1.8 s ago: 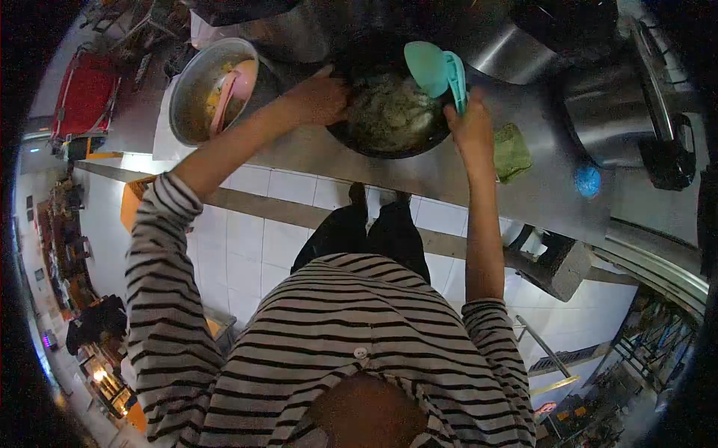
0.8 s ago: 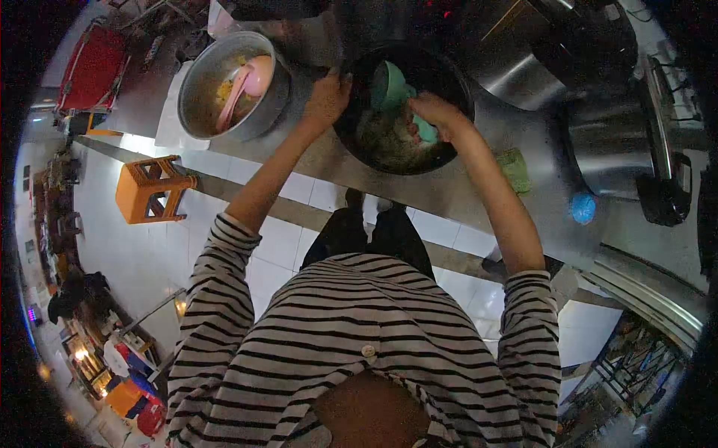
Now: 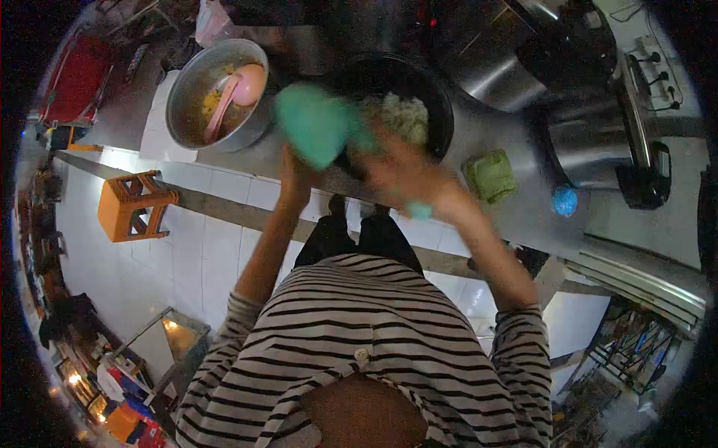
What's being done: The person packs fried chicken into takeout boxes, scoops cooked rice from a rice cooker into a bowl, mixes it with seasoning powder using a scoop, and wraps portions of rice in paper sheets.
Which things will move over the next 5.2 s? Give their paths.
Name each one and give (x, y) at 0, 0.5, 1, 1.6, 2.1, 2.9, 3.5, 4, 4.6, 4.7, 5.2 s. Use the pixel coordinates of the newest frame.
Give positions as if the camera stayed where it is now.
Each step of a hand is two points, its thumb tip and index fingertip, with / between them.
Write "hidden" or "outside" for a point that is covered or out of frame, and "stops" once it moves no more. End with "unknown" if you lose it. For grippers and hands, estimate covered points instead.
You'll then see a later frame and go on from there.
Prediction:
black rice cooker inner pot: (387, 115) (371, 129) (374, 127) (360, 126) (382, 121) (394, 124) (402, 136) (401, 136) (402, 138) (397, 136) (405, 135)
mint green rice scoop: (328, 129) (356, 121) (339, 137) (376, 107) (397, 132) (383, 147) (389, 172) (404, 146) (387, 168) (412, 142) (387, 160)
left hand: (308, 143)/(320, 137) (273, 124)/(283, 110) (282, 113)/(301, 107) (311, 152)/(292, 137) (323, 112)/(317, 110) (345, 95)/(336, 89) (358, 95)/(345, 86) (365, 82)/(358, 74) (341, 103)/(344, 105) (337, 102)/(340, 104) (339, 110)/(345, 109)
right hand: (361, 166)/(358, 139) (368, 128)/(368, 133) (347, 146)/(346, 148) (401, 108)/(378, 76) (411, 131)/(397, 108) (401, 153)/(395, 125) (403, 151)/(389, 119) (421, 151)/(419, 136) (399, 169)/(392, 136) (419, 158)/(415, 123) (402, 175)/(394, 146)

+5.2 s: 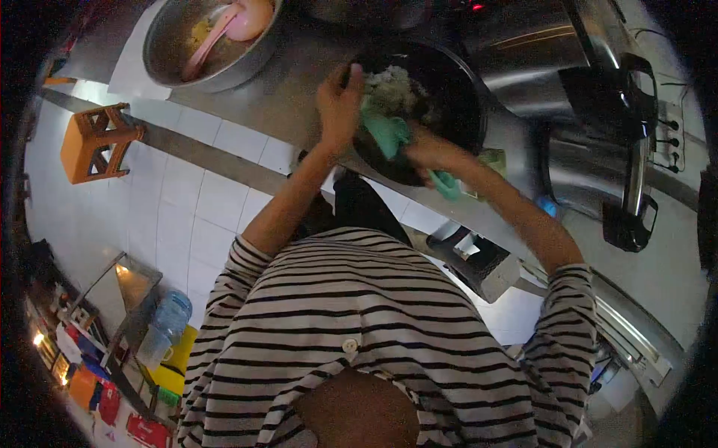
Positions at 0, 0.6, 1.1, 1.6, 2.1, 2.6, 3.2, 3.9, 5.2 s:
black rice cooker inner pot: (416, 112) (414, 119) (414, 119) (422, 113) (425, 113) (425, 113) (378, 84) (354, 74) (354, 74)
mint green rice scoop: (390, 134) (427, 119) (411, 143) (431, 144) (487, 108) (422, 130) (377, 99) (259, 93) (125, 44)
left hand: (355, 67)/(360, 67) (363, 62)/(362, 73) (366, 63)/(358, 62) (367, 66)/(366, 71) (81, 99)/(81, 92) (270, 65)/(298, 104) (283, 18)/(320, 65) (126, 37)/(134, 19) outside
right hand: (405, 155)/(399, 120) (444, 134)/(434, 102) (421, 154)/(414, 126) (456, 149)/(435, 128) (464, 119)/(469, 128) (434, 154)/(429, 158) (390, 128)/(395, 132) (251, 120)/(245, 119) (128, 73)/(137, 42)

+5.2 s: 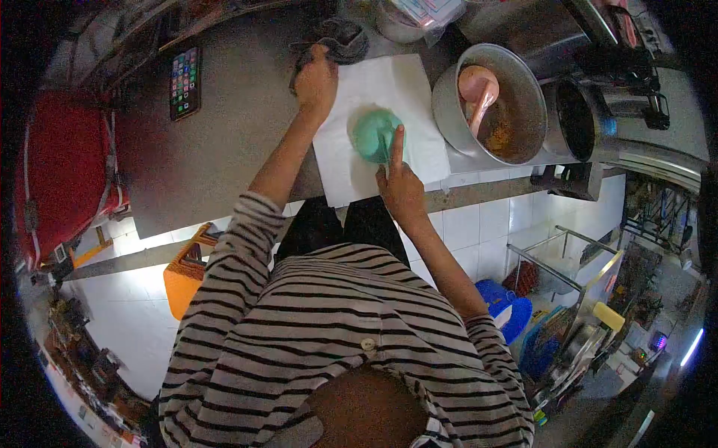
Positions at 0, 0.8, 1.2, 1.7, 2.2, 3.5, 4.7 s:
mint green rice scoop: (378, 137) (385, 122) (578, 130) (567, 110) stops
white paper rice wrapper: (376, 129) (383, 126) (380, 126) (373, 133) (372, 133) (360, 132) (354, 140)
left hand: (336, 63)/(328, 52) (350, 172)/(344, 141) (351, 185)/(353, 170) (332, 177)/(330, 170) (319, 179)/(327, 166) (296, 140)/(292, 148) (345, 106)/(364, 90)
right hand: (386, 169)/(403, 130) (406, 149)/(416, 107) (574, 143)/(596, 137) (436, 192)/(435, 158) (423, 179)/(416, 166) (412, 148)/(411, 153) (393, 113)/(378, 94)

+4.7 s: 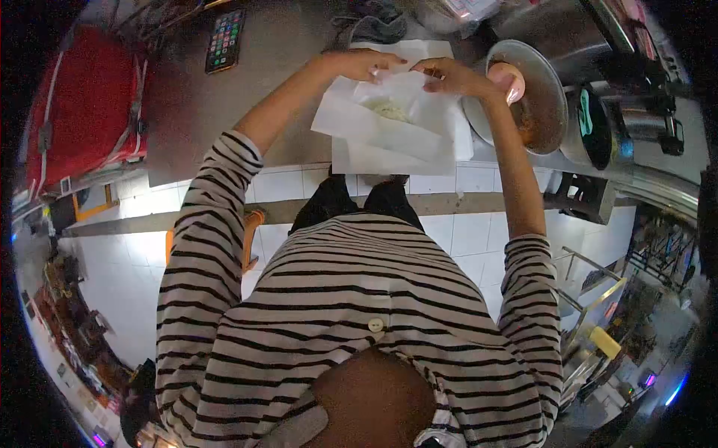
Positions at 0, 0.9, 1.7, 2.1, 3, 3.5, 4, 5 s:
white paper rice wrapper: (384, 112) (389, 113) (390, 121) (387, 123) (387, 121) (385, 123) (385, 125) (358, 102)
left hand: (379, 77)/(399, 65) (359, 100)/(373, 93) (367, 122)/(379, 111) (361, 138)/(380, 126) (360, 112)/(361, 100) (356, 117)/(360, 108) (358, 116)/(356, 107) (330, 116)/(331, 97)
right hand: (424, 90)/(412, 71) (424, 122)/(413, 105) (383, 163)/(375, 139) (395, 165)/(389, 135) (416, 137)/(427, 126) (412, 145)/(415, 135) (415, 132)/(423, 130) (356, 101)/(369, 87)

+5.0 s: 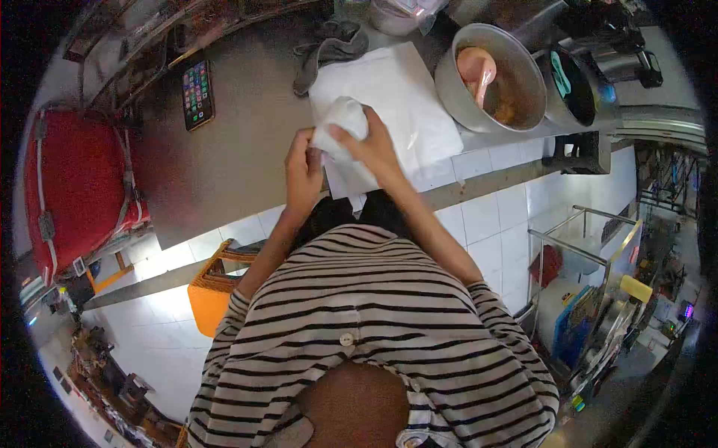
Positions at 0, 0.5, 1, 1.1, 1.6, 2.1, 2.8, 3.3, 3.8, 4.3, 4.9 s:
mint green rice scoop: (560, 74) (560, 74) (560, 74) (562, 79) (576, 93) (558, 77) (557, 100) (564, 80) (556, 87) (554, 103) (585, 94)
white paper rice wrapper: (341, 127) (271, 127) stops
left hand: (318, 147)/(315, 130) (238, 142)/(212, 137) (405, 129)/(399, 112) (519, 149)/(519, 139) (558, 128)/(545, 97) (575, 113)/(548, 92) (571, 115)/(551, 94) (575, 112)/(550, 85) (574, 109)/(549, 94) (572, 107)/(556, 95) (583, 134)/(574, 126)
right hand: (338, 129)/(347, 111) (261, 143)/(286, 114) (594, 83)/(597, 80) (583, 71)/(579, 77) (585, 99)/(584, 82) (573, 86)/(570, 81) (575, 107)/(565, 95) (579, 94)/(574, 75) (570, 98)/(566, 88) (574, 113)/(567, 104) (596, 105)/(592, 109)

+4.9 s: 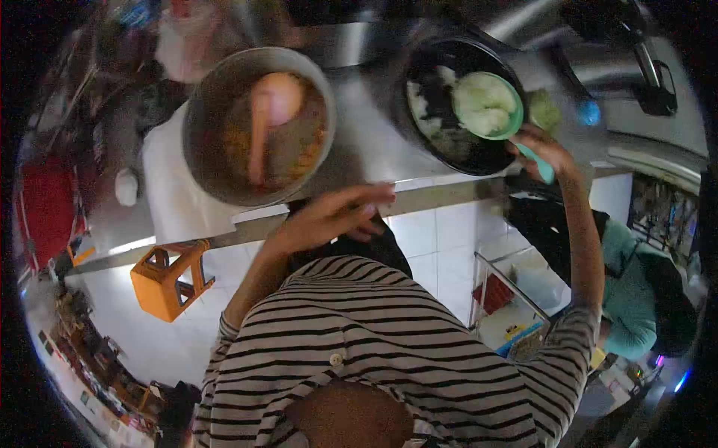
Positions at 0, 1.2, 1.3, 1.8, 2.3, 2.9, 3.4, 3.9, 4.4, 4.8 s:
mint green rice scoop: (495, 112) (165, 183) (167, 181) (173, 185) (148, 173) (387, 102) stops
white paper rice wrapper: (174, 190) (165, 186) (161, 189) (185, 178) (144, 198) (144, 193) (154, 188) (148, 195) (144, 195) (141, 195)
left hand: (375, 212)/(388, 186) (165, 208)/(151, 182) (159, 202)/(149, 177) (188, 136)/(193, 124) (129, 144)/(129, 129) (157, 219)/(157, 211) (163, 228)/(164, 216) (158, 227)/(153, 213) (151, 222)/(151, 212) (134, 199)/(141, 201)
right hand: (512, 132)/(508, 138) (174, 217)/(163, 188) (177, 215)/(165, 188) (183, 223)/(169, 193) (168, 219)/(153, 190) (228, 208)/(223, 183) (215, 227)/(191, 212) (208, 232)/(196, 223) (203, 216)/(196, 204) (189, 196)/(201, 200)

